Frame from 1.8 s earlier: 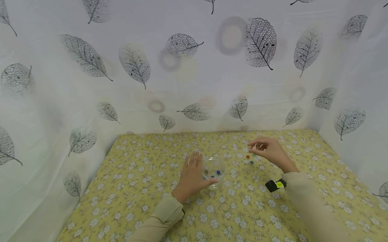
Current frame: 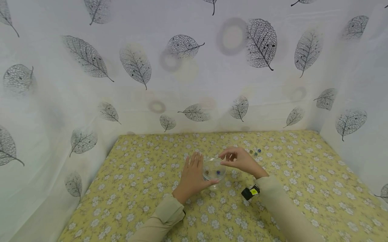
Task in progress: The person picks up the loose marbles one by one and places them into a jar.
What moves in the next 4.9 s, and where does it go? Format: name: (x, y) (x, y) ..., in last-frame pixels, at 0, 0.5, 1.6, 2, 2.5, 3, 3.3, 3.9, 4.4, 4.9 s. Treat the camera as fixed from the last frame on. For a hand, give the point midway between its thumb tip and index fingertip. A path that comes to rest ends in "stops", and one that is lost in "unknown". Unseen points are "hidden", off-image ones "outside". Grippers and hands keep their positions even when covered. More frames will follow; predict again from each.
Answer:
right hand: (220, 161) (224, 158) (257, 151) (261, 149) (261, 150) (259, 151) (259, 151) (258, 151) (258, 152) (261, 153)

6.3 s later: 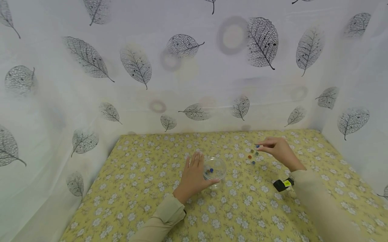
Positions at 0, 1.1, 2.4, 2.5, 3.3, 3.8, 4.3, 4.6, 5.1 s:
blue marble: (257, 146) (228, 151) (213, 173) (213, 173) hidden hidden hidden hidden hidden
right hand: (257, 147) (226, 152) (219, 159) (220, 159) (231, 152) (250, 145) (257, 145) (258, 146) (257, 149)

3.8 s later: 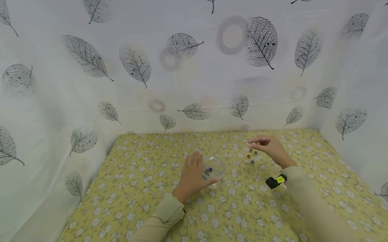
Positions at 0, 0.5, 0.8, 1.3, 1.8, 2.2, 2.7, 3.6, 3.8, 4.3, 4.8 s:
green marble: (255, 153) (255, 153) (255, 153) (255, 153) (255, 153) (255, 153) (255, 152) (258, 152) (259, 150) (256, 148) (247, 148)
right hand: (249, 144) (256, 144) (257, 145) (256, 148) (256, 151) (254, 154) (254, 154) (257, 153) (258, 151) (255, 149) (246, 149)

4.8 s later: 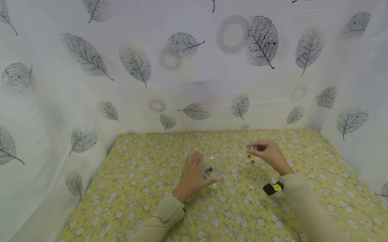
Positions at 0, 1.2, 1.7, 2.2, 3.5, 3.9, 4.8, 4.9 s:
green marble: (248, 148) (225, 155) (221, 157) hidden hidden hidden hidden hidden
right hand: (247, 149) (223, 156) (220, 158) (222, 156) (249, 150) (252, 155) (252, 162) (252, 162)

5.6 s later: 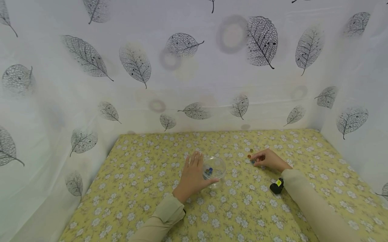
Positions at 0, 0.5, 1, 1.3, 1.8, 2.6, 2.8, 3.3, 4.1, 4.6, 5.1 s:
teal-blue marble: (252, 161) (252, 161) (253, 162) (252, 161) (252, 161) (249, 152) (245, 151) (233, 153) (220, 161) (216, 170) (216, 170)
right hand: (252, 163) (252, 163) (252, 163) (252, 163) (253, 163) (249, 154) (244, 153) (233, 155) (219, 163) (223, 160) (240, 151)

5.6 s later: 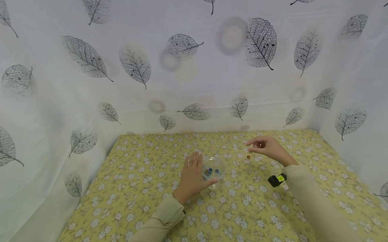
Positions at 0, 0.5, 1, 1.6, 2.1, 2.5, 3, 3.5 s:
right hand: (247, 148) (250, 150) (250, 153) (249, 156) (248, 158) stops

